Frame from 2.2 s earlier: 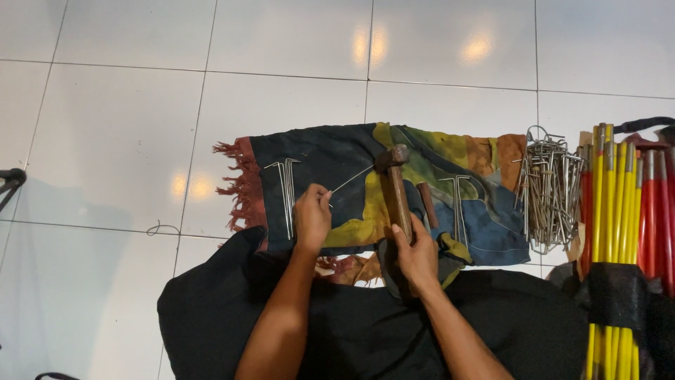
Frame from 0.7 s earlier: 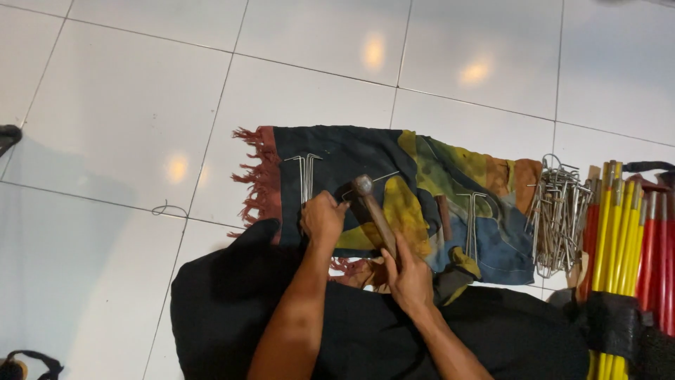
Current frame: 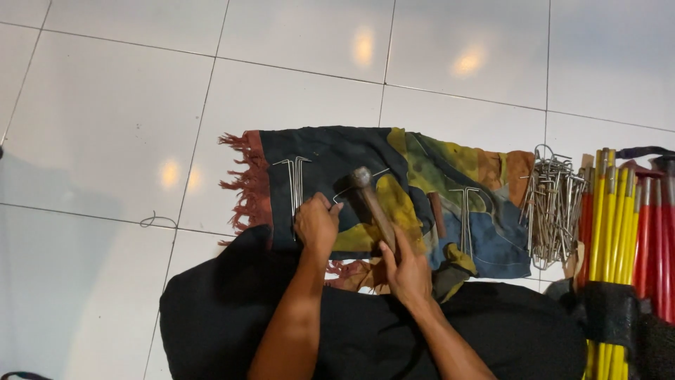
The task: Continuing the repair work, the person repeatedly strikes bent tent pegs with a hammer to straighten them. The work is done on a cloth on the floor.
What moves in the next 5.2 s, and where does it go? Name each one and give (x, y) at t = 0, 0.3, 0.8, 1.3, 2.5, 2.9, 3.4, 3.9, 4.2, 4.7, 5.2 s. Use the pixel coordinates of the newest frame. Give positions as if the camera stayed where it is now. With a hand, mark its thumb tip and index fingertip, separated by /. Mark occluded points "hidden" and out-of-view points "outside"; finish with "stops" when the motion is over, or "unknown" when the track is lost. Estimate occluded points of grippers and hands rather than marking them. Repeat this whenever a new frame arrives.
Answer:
hammer with wooden handle: (376, 210) (394, 204) (400, 199) (392, 205) (365, 218) (403, 198) (411, 195) (411, 195) (413, 197) (391, 208) (386, 208)
metal tent peg: (360, 184) (359, 183) (357, 181) (357, 174) (355, 165) (352, 173) (350, 170) (363, 178) (359, 180) (354, 189) (349, 190)
left hand: (339, 204)/(329, 208) (340, 202)/(334, 198) (342, 204)/(333, 191) (337, 191)/(334, 195) (329, 198)/(334, 194) (328, 192)/(328, 186) (336, 192)/(329, 189) (339, 190)/(335, 195) (337, 195)/(335, 194) (340, 203)/(337, 205) (337, 198)/(335, 203)
right hand: (383, 243)/(393, 224) (394, 238)/(408, 221) (399, 236)/(412, 222) (394, 240)/(405, 224) (374, 250)/(382, 228) (401, 232)/(411, 221) (407, 228)/(414, 219) (406, 226)/(414, 218) (406, 231)/(416, 220) (394, 243)/(405, 229) (388, 245)/(399, 229)

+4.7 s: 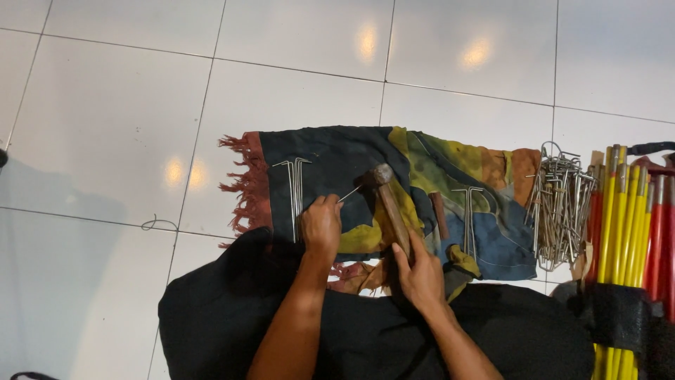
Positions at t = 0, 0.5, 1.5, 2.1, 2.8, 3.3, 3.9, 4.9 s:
hammer with wooden handle: (391, 209) (387, 209) (372, 218) (390, 207) (427, 198) (409, 198) (397, 205) (414, 198)
metal tent peg: (354, 190) (349, 191) (365, 182) (357, 189) (359, 181) (359, 186) (360, 187) (282, 203)
left hand: (340, 204)/(337, 206) (337, 199)/(335, 204) (335, 204)/(337, 205) (340, 201)/(338, 207) (329, 188)/(335, 200) (338, 203)/(334, 205) (341, 205)/(337, 209) (287, 174)/(275, 169)
right hand: (395, 244)/(406, 229) (388, 247)/(400, 230) (384, 257)/(394, 233) (394, 240)/(406, 224) (425, 227)/(434, 219) (409, 233)/(422, 219) (402, 238)/(414, 223) (415, 227)/(421, 220)

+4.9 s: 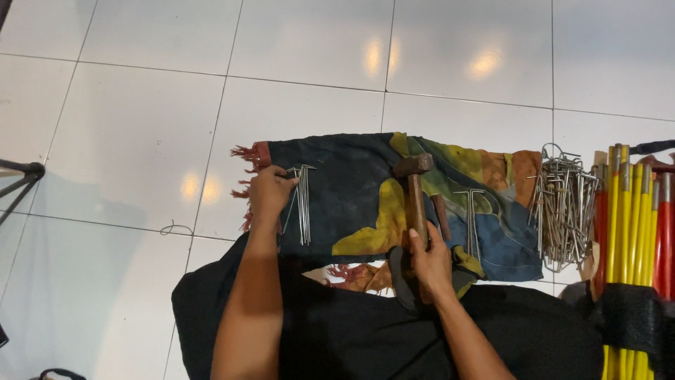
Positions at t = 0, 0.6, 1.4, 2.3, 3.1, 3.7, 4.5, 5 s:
hammer with wooden handle: (417, 201) (501, 190) (539, 223) stops
metal tent peg: hidden hidden (480, 231) (394, 250) (367, 227) (346, 223) (310, 217) hidden
dark olive and yellow rag: (430, 277) (430, 277) (430, 277) (430, 277) (421, 280) (347, 253) (426, 235) (356, 251)
left hand: (295, 179)/(283, 175) (301, 202)/(295, 202) (374, 275)/(373, 270) (371, 227)/(372, 229) (353, 215)/(351, 220) (343, 213)/(342, 220) (261, 207)/(270, 212) (338, 224)/(340, 230)
right hand: (417, 227)/(424, 222) (495, 228)/(513, 211) (484, 252)/(485, 264) (419, 267)/(414, 264) (457, 283)/(463, 271) (346, 238)/(347, 205) (450, 228)/(452, 213) (355, 264)/(353, 226)

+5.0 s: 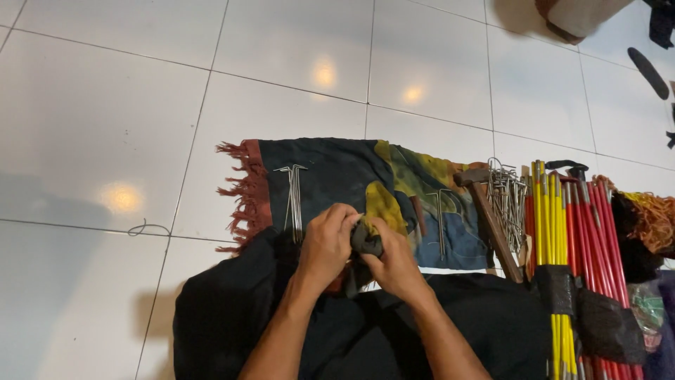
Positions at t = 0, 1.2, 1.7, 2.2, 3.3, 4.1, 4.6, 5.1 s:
metal tent peg: hidden (382, 228) (395, 236) (376, 245) (359, 203) (352, 212) (354, 210) (357, 208)
dark olive and yellow rag: (366, 239) (430, 231) (416, 238) (392, 269) (422, 249) stops
small reddish-brown sanding block: (419, 215) (419, 215) (419, 215) (419, 215) (418, 211) (381, 195) (360, 208) (374, 199)
left hand: (355, 213)/(355, 219) (372, 223)/(376, 232) (384, 232)/(388, 245) (383, 226)/(387, 231) (344, 211)/(346, 219) (337, 223)/(334, 233) (341, 219)/(336, 233) (344, 218)/(339, 235)
right hand: (360, 254)/(358, 218) (410, 239)/(431, 205) (435, 203)/(425, 208) (385, 247)/(381, 243) (415, 219)/(423, 219) (376, 207)/(377, 195) (370, 223)/(365, 208) (373, 219)/(371, 203)

